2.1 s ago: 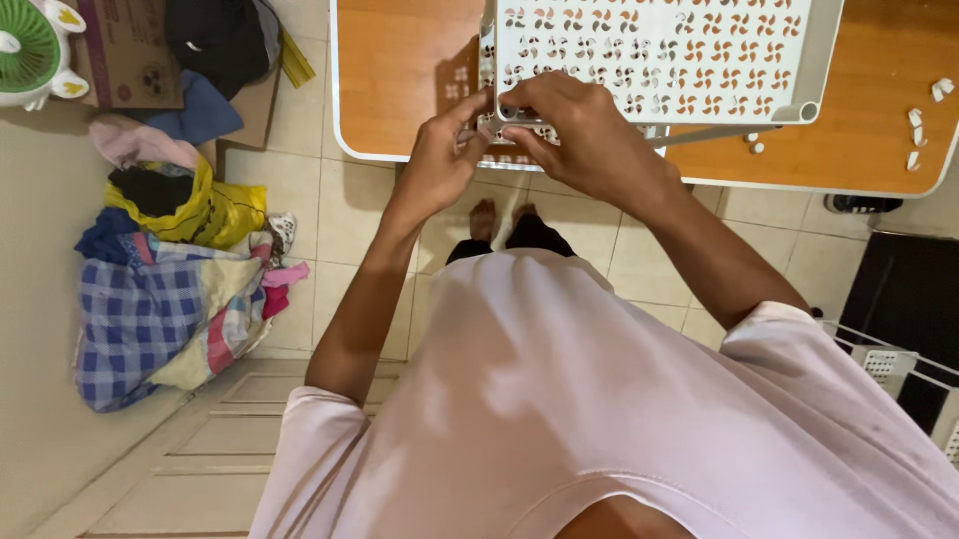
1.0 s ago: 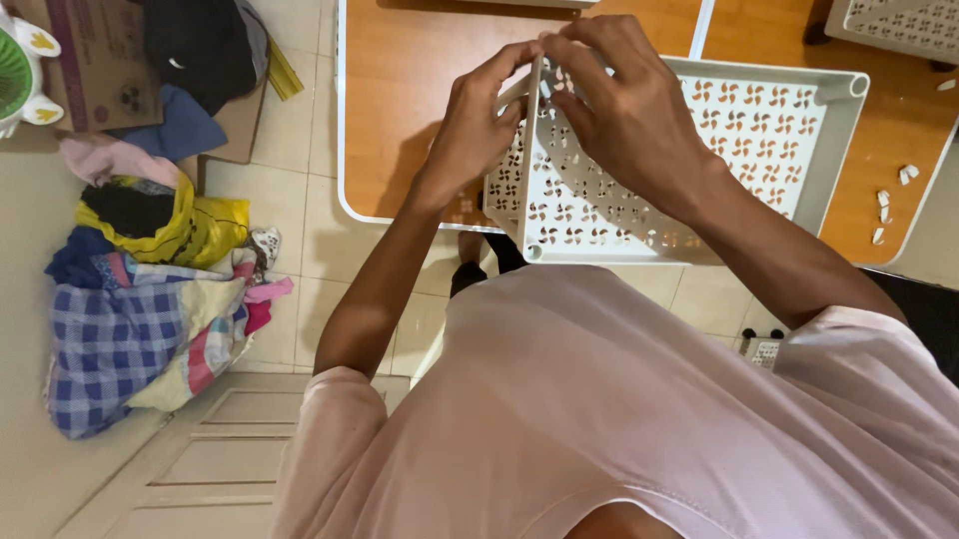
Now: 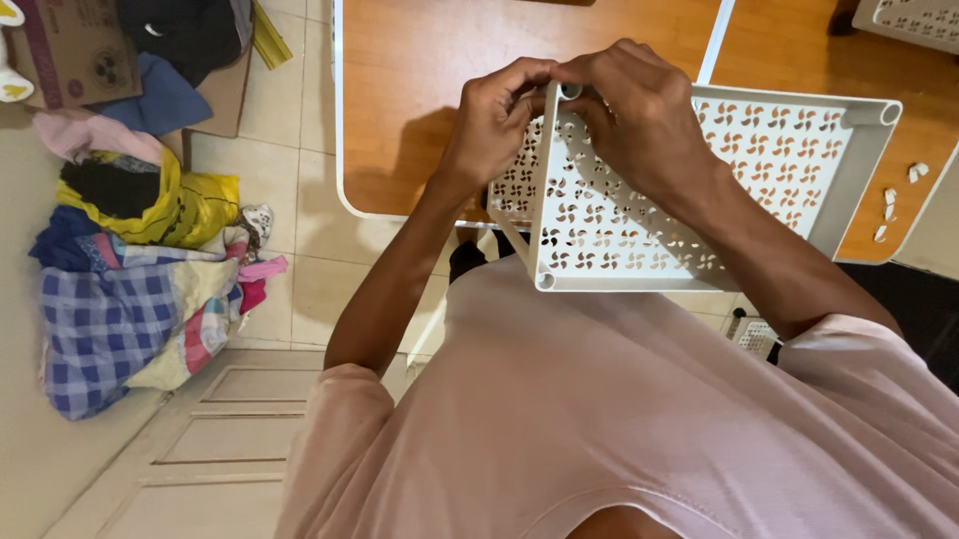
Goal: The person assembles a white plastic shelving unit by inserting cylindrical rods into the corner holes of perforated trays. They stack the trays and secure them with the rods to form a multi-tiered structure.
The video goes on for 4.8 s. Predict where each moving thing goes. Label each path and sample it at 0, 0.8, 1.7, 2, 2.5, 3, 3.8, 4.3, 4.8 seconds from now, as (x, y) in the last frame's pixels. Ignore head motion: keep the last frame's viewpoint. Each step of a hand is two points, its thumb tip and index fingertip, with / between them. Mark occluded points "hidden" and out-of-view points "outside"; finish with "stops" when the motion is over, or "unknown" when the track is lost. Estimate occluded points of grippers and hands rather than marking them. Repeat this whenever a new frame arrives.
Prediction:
white perforated plastic tray: (701, 187) (713, 173) (732, 138) (732, 138) (696, 131) (688, 126) stops
left hand: (531, 100)/(569, 79) (543, 90)/(567, 53) (787, 81)/outside (857, 78)/outside (847, 88)/(851, 51) (836, 64)/(866, 37) (828, 59)/(857, 35) (846, 57)/(831, 49) (840, 65)/(836, 43)
right hand: (568, 101)/(569, 79) (574, 90)/(574, 56) (835, 104)/(899, 26) (934, 79)/outside (910, 64)/(930, 36) (908, 57)/(924, 40) (891, 58)/(905, 39) (897, 51)/(905, 43) (912, 40)/(893, 47)

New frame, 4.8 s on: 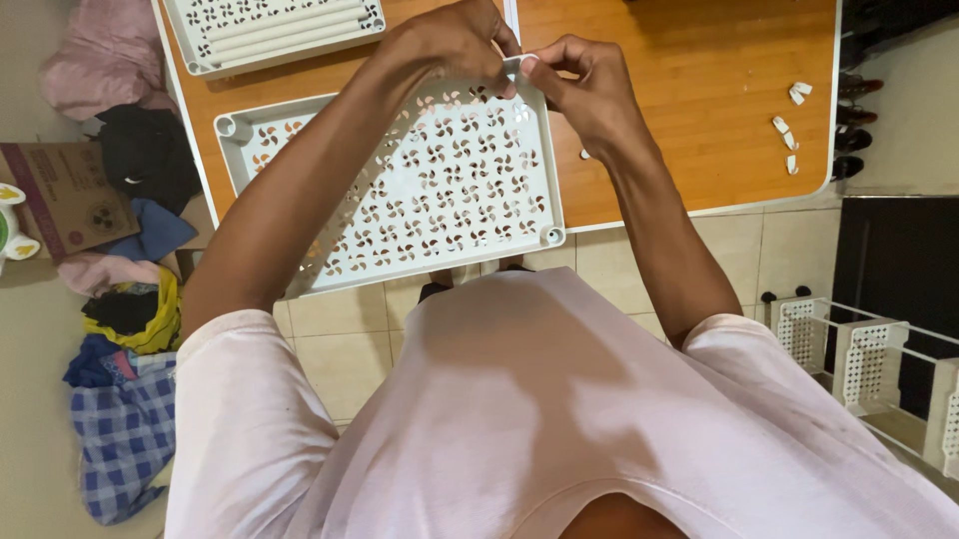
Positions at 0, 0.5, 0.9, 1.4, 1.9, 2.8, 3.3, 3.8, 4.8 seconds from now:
white perforated plastic tray: (402, 177) (398, 175) (396, 176) (391, 176) (381, 150) (321, 153) (311, 154) (311, 152) (425, 142)
left hand: (503, 96)/(506, 75) (499, 94)/(479, 84) (500, 98)/(491, 79) (503, 97)/(492, 74) unknown
right hand: (527, 64)/(530, 71) (528, 64)/(514, 73) (524, 68)/(510, 70) (521, 69)/(508, 56) (530, 48)/(523, 51) (488, 222)/(480, 184) (480, 209)/(470, 186) (482, 208)/(462, 188) (495, 211)/(506, 156)

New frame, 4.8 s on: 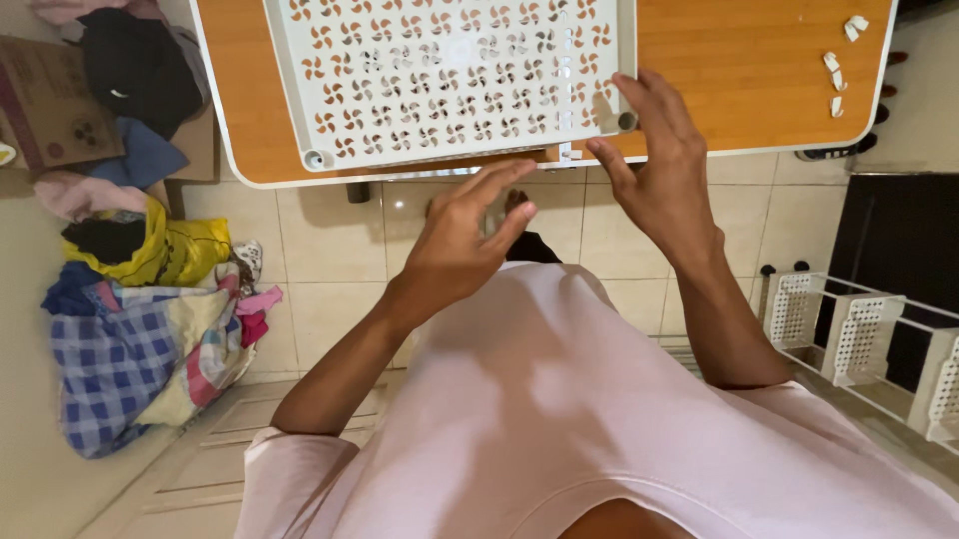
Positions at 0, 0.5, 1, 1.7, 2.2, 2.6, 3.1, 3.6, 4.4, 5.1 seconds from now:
left hand: (529, 213)/(528, 163) (480, 169)/(437, 81) (436, 89)/outside outside outside outside outside outside outside unknown
right hand: (589, 141)/(618, 76) (608, 111)/(666, 38) (629, 12)/outside outside outside outside outside outside outside outside

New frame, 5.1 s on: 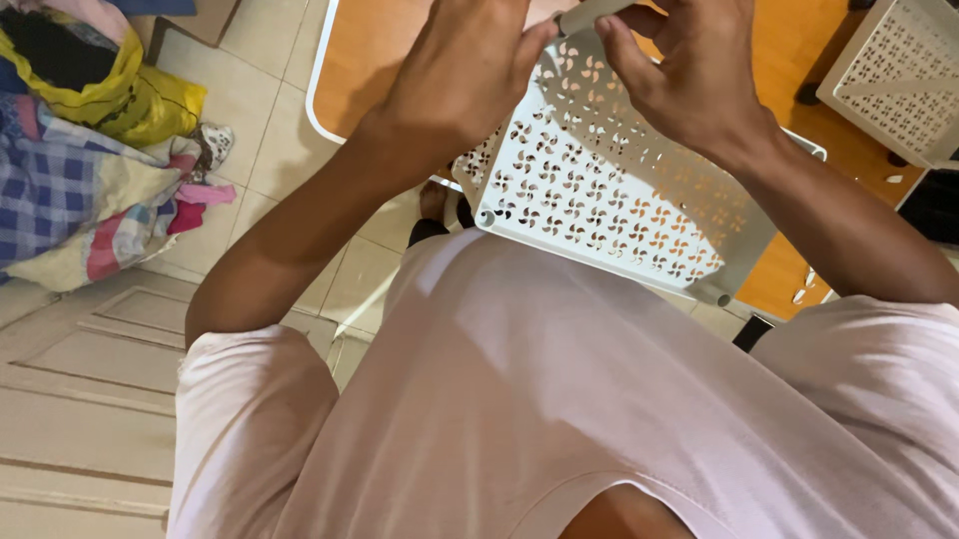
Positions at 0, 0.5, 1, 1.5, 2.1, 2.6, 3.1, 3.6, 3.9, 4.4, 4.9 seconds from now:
white cylindrical plastic rod: (599, 9) outside outside outside (614, 5) (603, 1) outside (650, 13) (663, 7) (647, 10) (659, 19)
right hand: (606, 21)/outside (579, 34)/(581, 6) (564, 42)/(568, 3) (559, 38)/(561, 7) (556, 42)/(563, 26) (565, 36)/(566, 24) (550, 37)/(568, 26) (558, 35)/(561, 36) (551, 62)/(560, 24) (587, 40)/(567, 22) (591, 35)/(565, 21)

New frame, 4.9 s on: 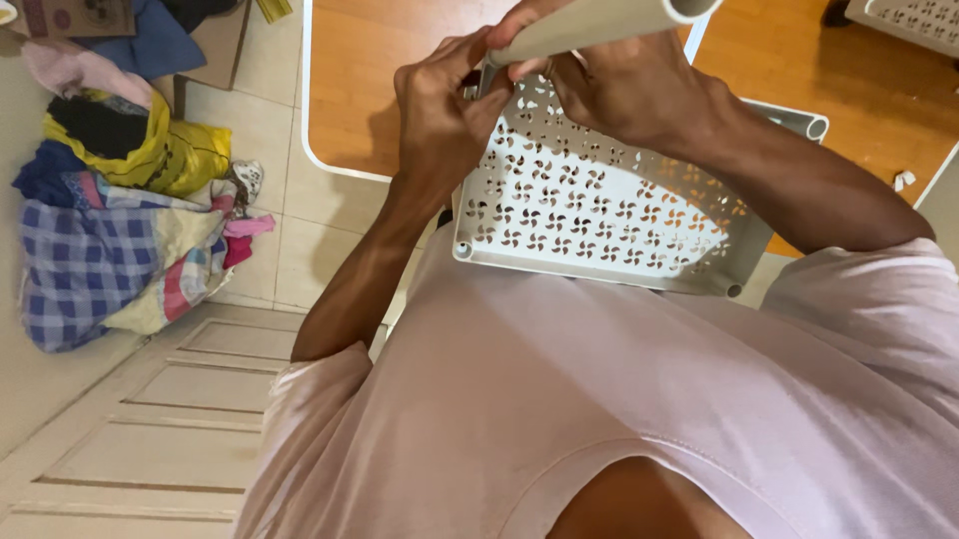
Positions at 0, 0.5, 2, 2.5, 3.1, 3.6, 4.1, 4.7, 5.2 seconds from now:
white perforated plastic tray: (626, 183) (625, 191) (615, 170) (621, 172) (637, 125) stops
white cylindrical plastic rod: (592, 24) (559, 68) (469, 24) (486, 16) (421, 232) stops
left hand: (507, 76)/(506, 21) (515, 77)/(507, 41) (501, 40)/(500, 23) (517, 55)/(513, 33) outside outside outside outside outside
right hand: (544, 41)/(513, 36) (540, 83)/(489, 62) (521, 95)/(524, 30) unknown

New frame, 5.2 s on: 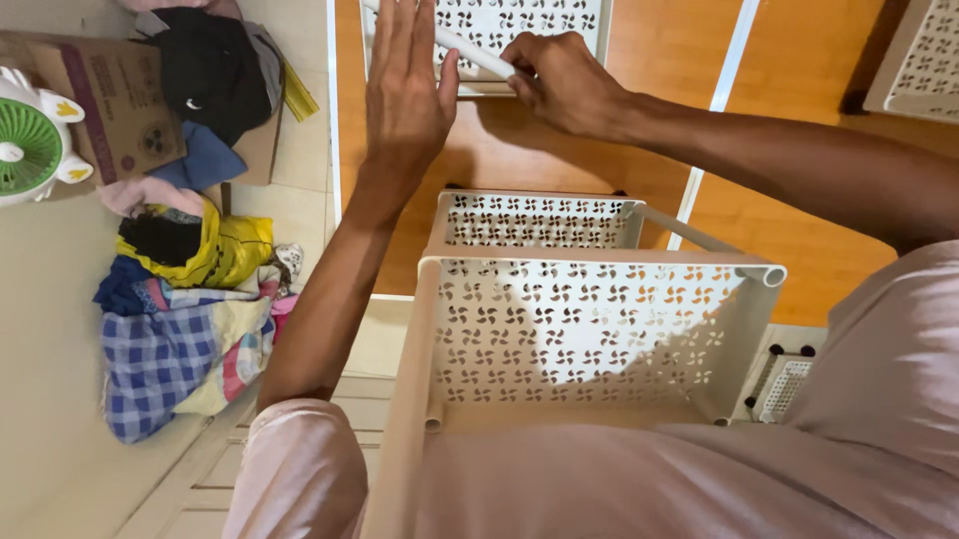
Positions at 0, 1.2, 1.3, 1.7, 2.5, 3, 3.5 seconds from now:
white perforated plastic tray: (592, 341) (592, 341) (592, 341) (592, 341) (569, 233) (544, 219) (545, 227)
white cylindrical plastic rod: (447, 39) (631, 48) (669, 72) (748, 86) (743, 120) stops
left hand: (451, 48)/outside (735, 64)/(747, 49) (798, 137)/(795, 89) (793, 205)/(662, 122) (709, 180)/(726, 128) (703, 155)/(711, 122) (720, 152)/(734, 125)
right hand: (518, 79)/(513, 64) (611, 156)/(605, 133) (627, 173)/(623, 149) (693, 179)/(689, 147) (752, 157)/(746, 139) (748, 144)/(752, 128) (743, 149)/(749, 126)

